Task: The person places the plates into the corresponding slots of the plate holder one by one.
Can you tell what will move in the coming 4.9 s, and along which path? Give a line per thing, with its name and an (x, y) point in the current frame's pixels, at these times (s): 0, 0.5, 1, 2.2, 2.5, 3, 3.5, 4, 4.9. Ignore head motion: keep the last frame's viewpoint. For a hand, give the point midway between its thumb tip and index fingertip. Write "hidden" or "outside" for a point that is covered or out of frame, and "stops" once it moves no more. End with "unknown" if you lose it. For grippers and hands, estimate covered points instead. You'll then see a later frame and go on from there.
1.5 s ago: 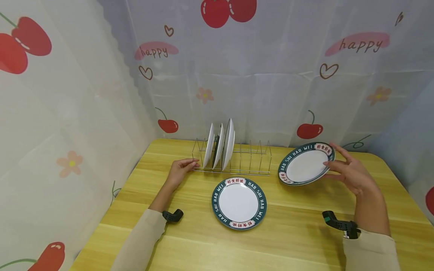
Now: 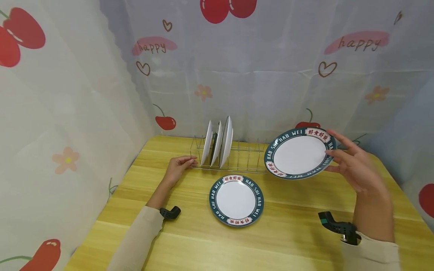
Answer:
large white plate with green lettered rim: (300, 154) (284, 148) (267, 144) (236, 142) stops
right hand: (329, 139) (312, 136) (289, 130) (237, 123) (237, 125) (252, 135) (261, 165) (256, 182) (255, 185)

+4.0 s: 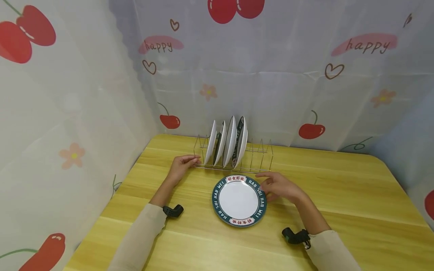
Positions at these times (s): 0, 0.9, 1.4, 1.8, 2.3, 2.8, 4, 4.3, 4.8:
small white plate with green lettered rim: (239, 200) (244, 201) (249, 202) (256, 195) (264, 188) (272, 179) (266, 146) (258, 141) (249, 146)
right hand: (259, 182) (258, 186) (260, 181) (267, 174) (278, 167) (289, 159) (280, 130) (266, 125) (253, 130)

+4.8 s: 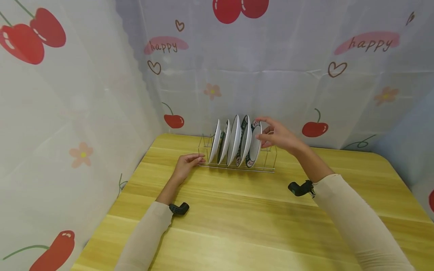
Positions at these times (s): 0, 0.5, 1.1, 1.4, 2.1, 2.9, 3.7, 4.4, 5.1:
large white plate with green lettered rim: (244, 140) (244, 140) (244, 140) (244, 140) (244, 140) (244, 140) (250, 142) (257, 144) (260, 144)
small white plate with green lettered rim: (254, 144) (254, 145) (254, 144) (254, 144) (254, 144) (254, 144) (260, 144) (268, 144) (270, 144)
wire plate rack with plates: (237, 154) (237, 154) (237, 154) (237, 154) (237, 154) (237, 154) (242, 156) (246, 157) (248, 158)
left hand: (205, 157) (205, 157) (204, 157) (204, 157) (204, 157) (204, 157) (209, 165) (217, 174) (206, 153)
right hand: (257, 128) (258, 130) (270, 132) (282, 136) (280, 151) (277, 155) (284, 152) (288, 149) (283, 138)

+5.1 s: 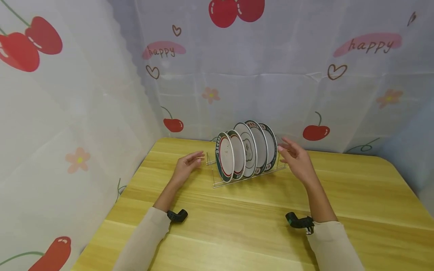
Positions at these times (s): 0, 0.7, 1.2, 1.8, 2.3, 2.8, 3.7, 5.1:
large white plate with green lettered rim: (258, 148) (261, 148) (263, 148) (264, 148) (264, 148) (259, 145) (253, 141) (256, 141)
small white plate with green lettered rim: (269, 148) (271, 146) (274, 145) (274, 144) (274, 144) (273, 140) (256, 132) (258, 132)
wire plate rack with plates: (246, 162) (247, 164) (248, 166) (248, 167) (248, 167) (250, 169) (250, 174) (253, 176)
left hand: (204, 157) (210, 162) (213, 171) (213, 137) (226, 136) (226, 142) (225, 153) (223, 155)
right hand: (282, 142) (278, 146) (283, 145) (292, 149) (277, 158) (280, 155) (283, 149) (292, 150)

